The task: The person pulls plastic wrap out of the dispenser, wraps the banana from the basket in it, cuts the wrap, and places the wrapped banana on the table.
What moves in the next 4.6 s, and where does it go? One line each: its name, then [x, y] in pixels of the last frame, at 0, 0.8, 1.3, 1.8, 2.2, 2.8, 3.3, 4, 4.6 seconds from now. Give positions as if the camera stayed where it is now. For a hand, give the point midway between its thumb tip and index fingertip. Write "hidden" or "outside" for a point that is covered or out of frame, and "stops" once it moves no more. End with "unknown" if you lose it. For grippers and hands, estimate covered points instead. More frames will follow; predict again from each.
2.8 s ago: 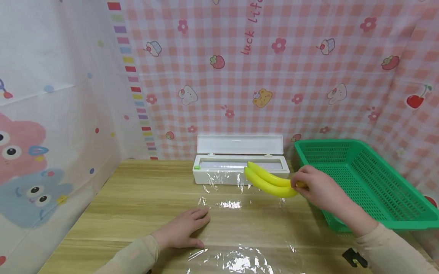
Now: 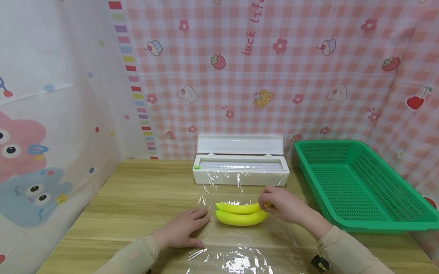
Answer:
left hand: [207, 226] [207, 227] [207, 226] [207, 226] [207, 226] [204, 225] [194, 223] [191, 234] [191, 258]
right hand: [261, 206] [261, 206] [260, 204] [261, 197] [268, 198] [279, 210] [285, 218] [294, 244] [295, 265]

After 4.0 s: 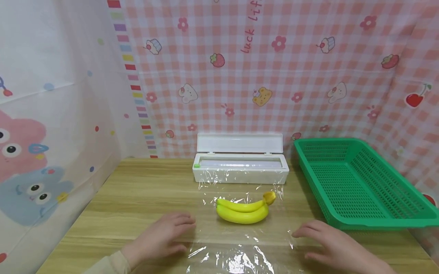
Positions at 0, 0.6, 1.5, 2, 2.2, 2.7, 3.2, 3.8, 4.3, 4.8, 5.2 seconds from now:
clear plastic wrap sheet: [244, 226] [244, 226] [244, 226] [244, 226] [244, 226] [244, 225] [244, 222] [244, 220] [244, 218] [244, 214] [244, 212]
left hand: [191, 232] [191, 256] [190, 263] [190, 262] [191, 260] [194, 254] [194, 240] [195, 227] [195, 222] [194, 217] [194, 210]
right hand: [293, 242] [294, 262] [299, 271] [298, 269] [298, 267] [301, 258] [299, 247] [293, 234] [296, 229] [294, 222] [295, 217]

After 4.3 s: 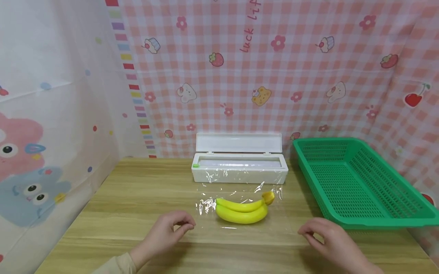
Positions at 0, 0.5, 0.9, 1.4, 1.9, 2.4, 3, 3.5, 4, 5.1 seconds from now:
clear plastic wrap sheet: [243, 218] [243, 214] [243, 212] [243, 209] [242, 207] [242, 206] [242, 204] stops
left hand: [194, 222] [193, 217] [193, 210] [193, 206] [193, 200] [194, 195] [194, 192] [196, 188] [197, 186] [202, 190]
right hand: [295, 229] [294, 222] [295, 216] [294, 209] [292, 201] [289, 195] [287, 189] [285, 188] [284, 187] [282, 191]

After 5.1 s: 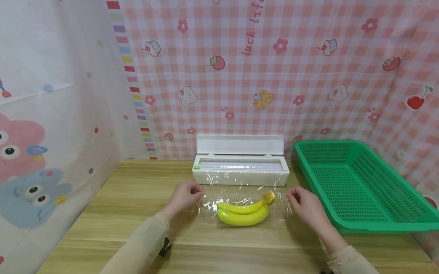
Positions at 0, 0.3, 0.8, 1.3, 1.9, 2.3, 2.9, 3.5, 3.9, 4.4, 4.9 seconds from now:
left hand: [203, 192] [204, 194] [207, 199] [209, 202] [207, 202] [203, 192] [209, 196] [224, 212] stops
right hand: [284, 193] [284, 194] [283, 195] [283, 195] [284, 195] [285, 187] [269, 204] [268, 206] [266, 206] [265, 203] [264, 199]

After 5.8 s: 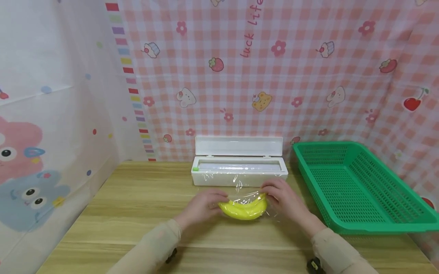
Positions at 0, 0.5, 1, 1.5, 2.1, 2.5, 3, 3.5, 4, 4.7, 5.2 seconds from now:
yellow banana bunch: [243, 209] [243, 207] [242, 205] [242, 204] [242, 203] [242, 203] [238, 202] stops
clear plastic wrap sheet: [243, 202] [243, 200] [242, 199] [242, 197] [242, 197] [242, 197] [236, 196] stops
left hand: [225, 204] [225, 197] [224, 193] [224, 192] [224, 191] [224, 190] [218, 187] [213, 178] [208, 169] [205, 165] [203, 165]
right hand: [260, 192] [259, 188] [258, 187] [257, 185] [256, 185] [256, 185] [256, 183] [254, 180] [247, 177] [235, 180] [228, 181]

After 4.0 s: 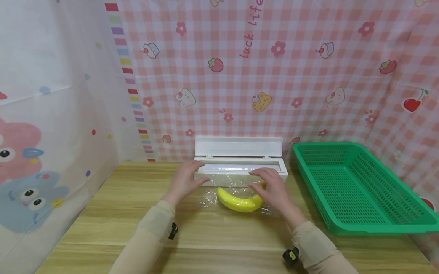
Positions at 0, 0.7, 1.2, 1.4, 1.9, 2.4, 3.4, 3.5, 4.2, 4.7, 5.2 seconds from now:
right hand: [247, 178] [235, 181] [228, 182] [227, 181] [224, 175] [219, 168] [207, 162] [206, 163] [199, 167] [197, 167] [195, 168]

